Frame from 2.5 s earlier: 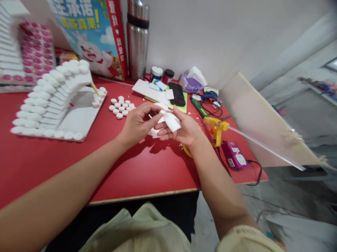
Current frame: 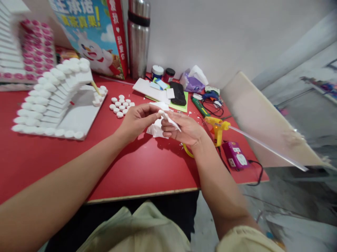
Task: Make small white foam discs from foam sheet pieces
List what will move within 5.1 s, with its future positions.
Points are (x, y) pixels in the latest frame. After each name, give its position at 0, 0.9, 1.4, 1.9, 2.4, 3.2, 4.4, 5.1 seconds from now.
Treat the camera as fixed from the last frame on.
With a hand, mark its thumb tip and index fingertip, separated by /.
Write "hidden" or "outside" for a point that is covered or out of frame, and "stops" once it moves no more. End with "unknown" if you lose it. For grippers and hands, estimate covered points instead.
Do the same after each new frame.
small white foam piece: (166, 117) (162, 113) (161, 110) (162, 112) (161, 113) (160, 114) (165, 115) (162, 116)
right hand: (164, 112)/(163, 116) (160, 112)/(163, 120) (160, 110)/(160, 117) (162, 113)/(162, 118) (161, 114)/(165, 118) (161, 115)/(159, 119) (172, 99)/(162, 111) (164, 114)/(160, 116)

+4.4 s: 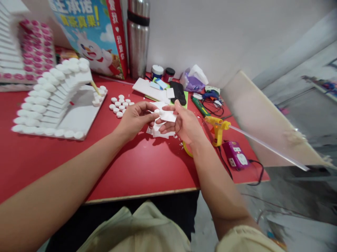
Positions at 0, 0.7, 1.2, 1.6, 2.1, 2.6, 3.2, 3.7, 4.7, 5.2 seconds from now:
small white foam piece: (164, 115) (161, 116) (159, 113) (160, 112) (158, 112) (157, 116) (157, 117) (160, 117) (159, 115) (160, 114)
left hand: (162, 116)/(156, 112) (162, 117)/(158, 114) (162, 115)/(157, 113) (164, 115)/(156, 111) (164, 115)/(155, 112) (164, 120)/(153, 116) (162, 120)/(157, 118) (162, 120)/(164, 119) (162, 117)/(162, 116) (166, 116)/(163, 115)
right hand: (171, 99)/(161, 110) (163, 113)/(160, 115) (159, 114)/(163, 118) (162, 116)/(161, 119) (162, 116)/(159, 119) (159, 119)/(157, 121) (158, 120)/(157, 125) (158, 117)/(159, 122) (160, 116)/(158, 118) (162, 115)/(163, 121)

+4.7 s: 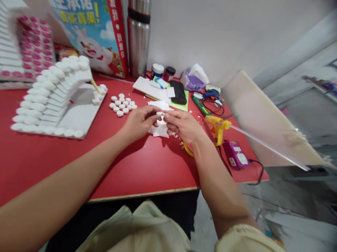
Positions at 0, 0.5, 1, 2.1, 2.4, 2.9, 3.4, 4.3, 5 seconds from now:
left hand: (163, 116)/(163, 115) (168, 115)/(164, 114) (165, 119)/(158, 117) (162, 116)/(163, 113) (163, 117)/(163, 114) (167, 116)/(162, 114) (165, 115)/(159, 114) (164, 120)/(154, 118) (165, 115)/(164, 113)

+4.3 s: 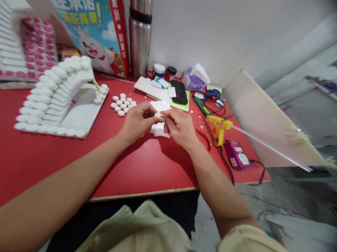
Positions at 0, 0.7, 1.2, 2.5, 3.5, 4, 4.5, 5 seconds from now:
left hand: (165, 119)/(155, 118) (166, 115)/(165, 113) (158, 115)/(160, 115) (163, 118)/(162, 118) (170, 119)/(165, 118) (164, 119)/(162, 114) (165, 118)/(164, 115) (163, 113)/(159, 113)
right hand: (163, 116)/(159, 119) (163, 112)/(164, 119) (171, 104)/(166, 110) (165, 117)/(164, 117) (165, 116)/(167, 118) (163, 119)/(165, 114) (164, 114)/(167, 115) (166, 117)/(170, 122)

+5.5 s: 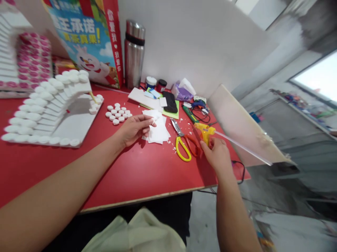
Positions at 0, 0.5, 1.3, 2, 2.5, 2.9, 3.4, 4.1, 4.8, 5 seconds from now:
yellow hot glue gun: (205, 132) (214, 126) (175, 126) (174, 126) stops
left hand: (157, 121)/(154, 122) (154, 120)/(153, 121) (153, 117)/(150, 117) (154, 118)/(152, 118) (154, 118)/(152, 118) (153, 118)/(151, 119) (154, 118)/(151, 119) (152, 119)/(151, 119) (146, 119)/(147, 117) (145, 118)/(148, 117)
right hand: (202, 142)/(207, 141) (203, 128)/(203, 132) (168, 125)/(166, 137) (165, 127)/(166, 141) (165, 127)/(167, 143) stops

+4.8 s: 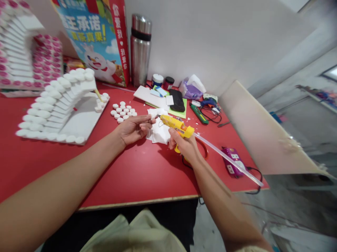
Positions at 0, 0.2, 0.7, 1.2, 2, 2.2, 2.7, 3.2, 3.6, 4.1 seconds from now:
small white foam piece: (153, 118) (153, 118) (153, 118) (153, 118) (161, 120) stops
yellow hot glue gun: (177, 127) (177, 128) (178, 128) (186, 126) (215, 133) stops
left hand: (150, 118)/(151, 116) (149, 117)/(151, 116) (150, 118)/(152, 116) (150, 118)/(151, 116) (160, 122)/(160, 122) (162, 122)/(161, 123) (161, 121)/(159, 121) (160, 120)/(158, 121) (161, 120)/(159, 122) (162, 121)/(159, 123)
right hand: (169, 127)/(172, 145) (167, 128)/(171, 146) (169, 127)/(172, 145) (175, 124)/(176, 139) (208, 130)/(208, 137) (207, 134)/(211, 141) (213, 148)/(218, 145) (162, 123)/(166, 118) (161, 121)/(162, 119) (161, 121)/(162, 119)

